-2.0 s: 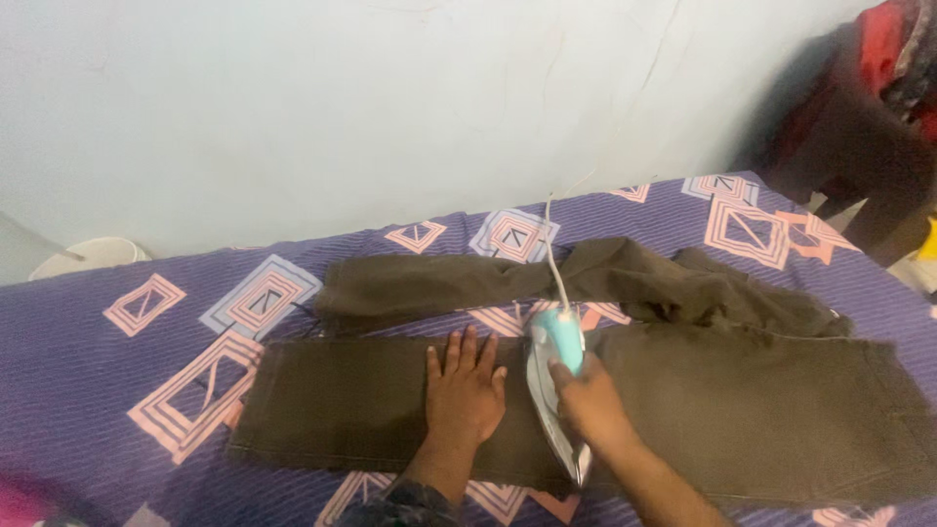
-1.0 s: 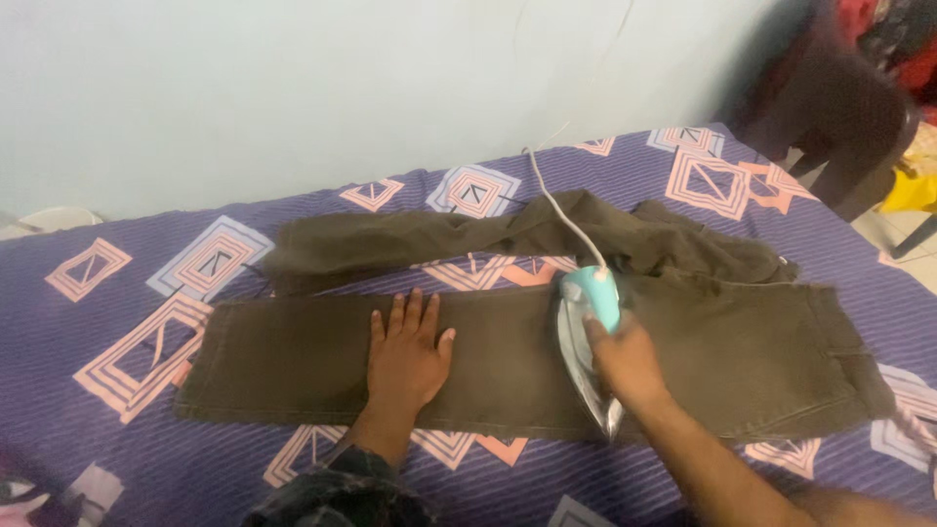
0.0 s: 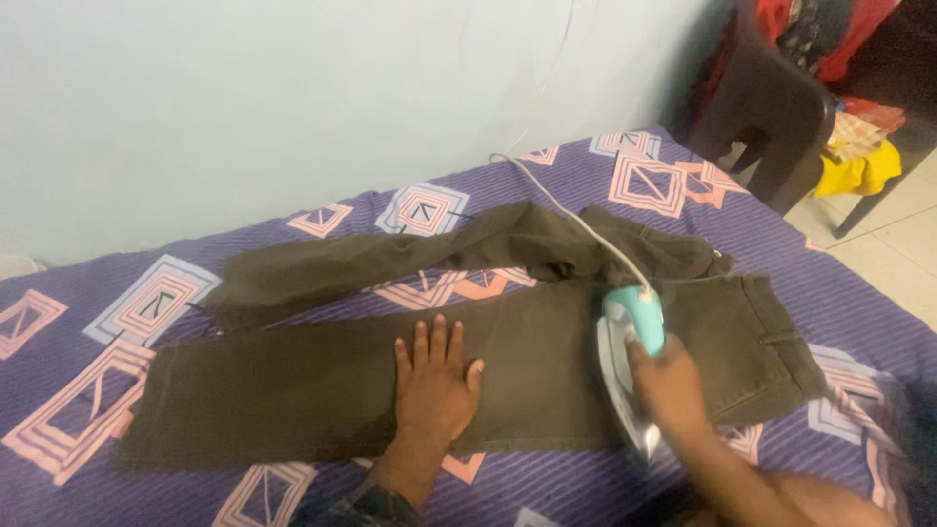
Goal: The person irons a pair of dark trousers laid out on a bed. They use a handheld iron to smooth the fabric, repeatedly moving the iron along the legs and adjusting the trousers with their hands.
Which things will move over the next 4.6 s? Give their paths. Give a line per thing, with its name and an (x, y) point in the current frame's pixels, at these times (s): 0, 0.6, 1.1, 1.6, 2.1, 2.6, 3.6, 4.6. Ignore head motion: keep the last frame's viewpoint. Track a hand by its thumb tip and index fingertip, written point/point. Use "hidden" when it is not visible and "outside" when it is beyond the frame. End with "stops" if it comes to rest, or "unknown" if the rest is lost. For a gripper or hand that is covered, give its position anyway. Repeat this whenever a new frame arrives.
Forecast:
teal and white iron: (630, 362) (693, 362) (712, 348) (720, 371) (739, 349) (743, 365) (664, 370) (503, 367)
left hand: (476, 365)/(451, 322) (475, 363)/(450, 323) (465, 355)/(440, 319) (462, 359)/(438, 320) (400, 356)/(372, 321) (340, 346)/(300, 320) (329, 344)/(281, 323) (298, 355)/(263, 327)
right hand: (631, 344)/(645, 348) (695, 343)/(711, 352) (715, 329)/(730, 344) (729, 341)/(747, 350) (748, 332)/(756, 333) (750, 334)/(752, 339) (665, 351)/(669, 365) (503, 343)/(505, 352)

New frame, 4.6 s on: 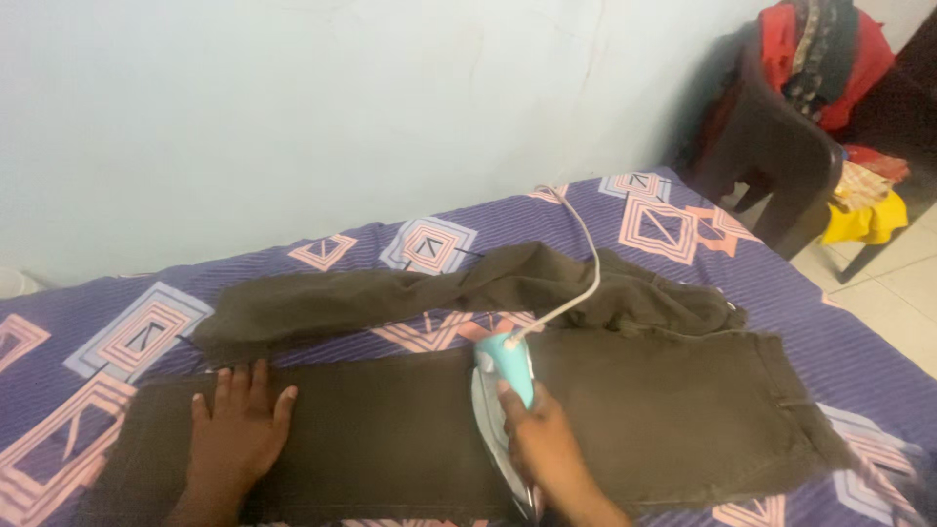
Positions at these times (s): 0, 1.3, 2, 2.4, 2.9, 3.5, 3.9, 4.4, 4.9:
teal and white iron: (504, 413) (388, 428) (297, 433) (263, 409) (193, 422) (248, 414) (468, 412) (629, 410) (594, 414)
left hand: (290, 391)/(256, 361) (234, 404)/(197, 371) (202, 413)/(169, 383) (179, 408)/(146, 401) (146, 406)/(154, 409) (90, 393)/(107, 387) (253, 415)/(228, 374) (239, 420)/(200, 384) (336, 401)/(290, 376)
right hand: (504, 388)/(506, 397) (363, 399)/(371, 414) (263, 402)/(275, 419) (224, 387)/(233, 401) (150, 400)/(163, 407) (206, 399)/(223, 403) (460, 390)/(465, 406) (637, 382)/(636, 405) (596, 390)/(604, 411)

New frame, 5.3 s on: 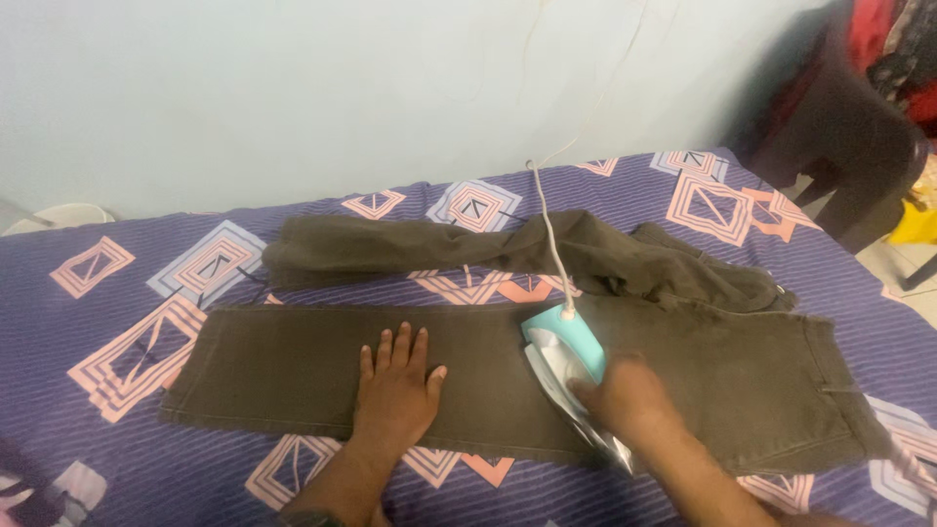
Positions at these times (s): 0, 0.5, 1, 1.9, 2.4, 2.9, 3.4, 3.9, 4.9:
teal and white iron: (574, 381) (576, 377) (585, 371) (668, 365) (660, 336) stops
dark olive trousers: (515, 337) (515, 337) (515, 337) (515, 337) (515, 337) (515, 337) (530, 324) stops
left hand: (440, 369)/(417, 331) (442, 367)/(419, 330) (443, 366)/(419, 329) (444, 368)/(422, 330) (441, 365)/(422, 326) (479, 315)/(462, 280) (507, 270)/(475, 233) (449, 203)/(428, 209) (344, 185)/(344, 182)
right hand: (577, 385)/(607, 379) (585, 392)/(608, 363) (594, 372)/(594, 333) (608, 403)/(591, 374) (690, 238)/(693, 225) (686, 252)/(712, 212) (624, 286)/(623, 250) (632, 272)/(625, 271) (749, 268)/(752, 275)

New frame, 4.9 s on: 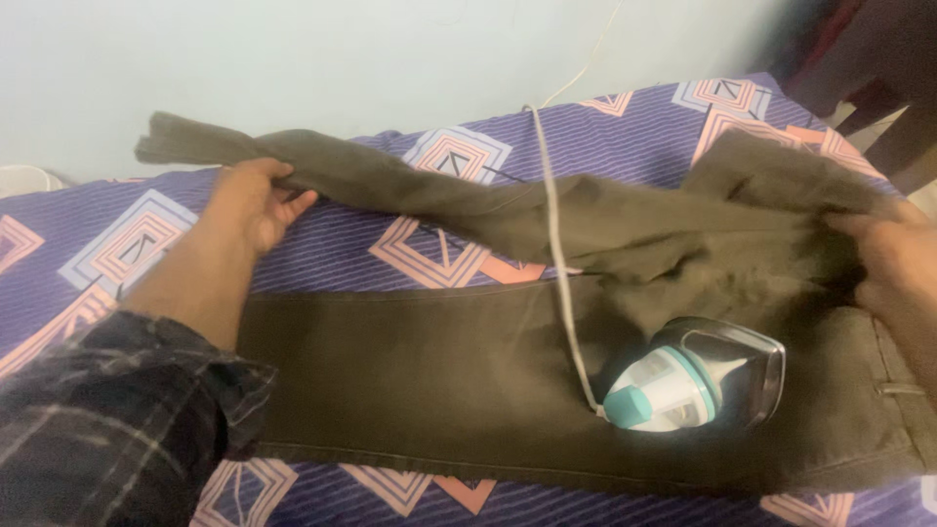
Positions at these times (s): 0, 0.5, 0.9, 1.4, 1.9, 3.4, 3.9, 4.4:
dark olive trousers: (527, 315) (536, 309) (535, 311) (530, 320) (533, 323) (511, 368) (503, 359) (503, 359)
left hand: (287, 162)/(289, 158) (291, 176)/(302, 179) (297, 226)/(294, 229) (249, 457)/(312, 399) (222, 428)/(279, 366) (248, 511)/(279, 430) (341, 381)/(331, 378) (419, 317)/(411, 311)
right hand: (805, 239)/(807, 246) (852, 226)/(874, 239) (816, 279)/(863, 247) (787, 495)/(769, 435) (777, 461)/(743, 384) (823, 507)/(763, 434) (797, 486)/(758, 431) (803, 290)/(784, 267)

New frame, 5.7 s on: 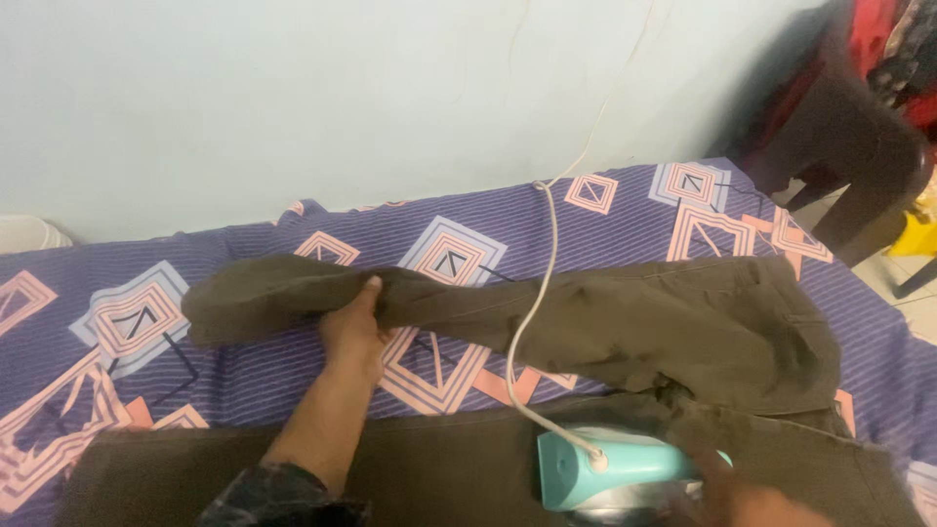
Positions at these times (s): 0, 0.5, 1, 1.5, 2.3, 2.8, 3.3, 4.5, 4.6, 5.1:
teal and white iron: (622, 471) (600, 476) (580, 464) (566, 440) stops
dark olive trousers: (556, 337) (555, 349) (555, 342) (551, 340) (560, 318) (584, 283) (571, 279) (538, 311) (539, 304) (546, 330)
left hand: (372, 280)/(374, 287) (232, 300)/(215, 298) (245, 312)/(165, 326) (204, 267)/(184, 293) (261, 255)/(239, 267) (242, 204)/(240, 215) (204, 216)/(201, 229) (191, 267)/(197, 263) (200, 249)/(203, 253) (203, 305)/(193, 330)
right hand: (680, 454)/(699, 432) (614, 494)/(611, 458) (584, 443)/(576, 453) (689, 293)/(717, 289) (744, 286)/(769, 279) (741, 293)/(775, 281) (630, 369)/(594, 336) (696, 286)/(712, 265) (702, 276)/(726, 273) (665, 395)/(660, 396)

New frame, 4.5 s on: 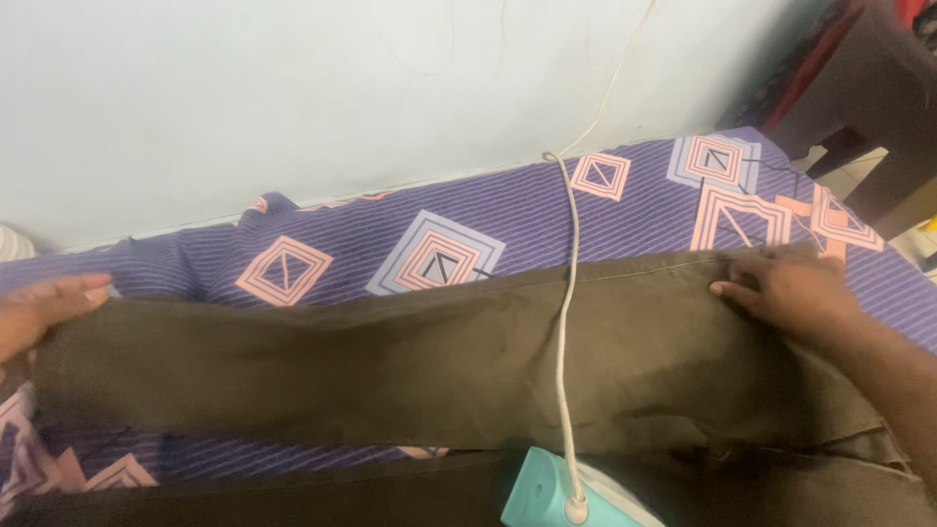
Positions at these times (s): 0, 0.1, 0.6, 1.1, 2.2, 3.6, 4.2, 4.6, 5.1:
teal and white iron: (571, 498) (571, 498) (571, 498) outside (541, 383) (630, 486) (642, 418) (676, 485) (688, 493)
dark olive trousers: (542, 373) (543, 371) (544, 354) (541, 357) (546, 435) stops
left hand: (98, 297)/(110, 290) (105, 276)/(115, 277) (121, 343)/(112, 372) (99, 359)/(66, 357) outside/(545, 514) (354, 355)/(313, 300) (404, 372)/(344, 313) (431, 396)/(372, 325) (433, 396)/(373, 325)
right hand: (720, 289)/(738, 261) (728, 278)/(755, 270) (699, 444)/(689, 438) outside (529, 340)/(534, 341) (638, 424)/(634, 439) (649, 365)/(642, 377) (687, 426)/(678, 438) (696, 427)/(689, 445)

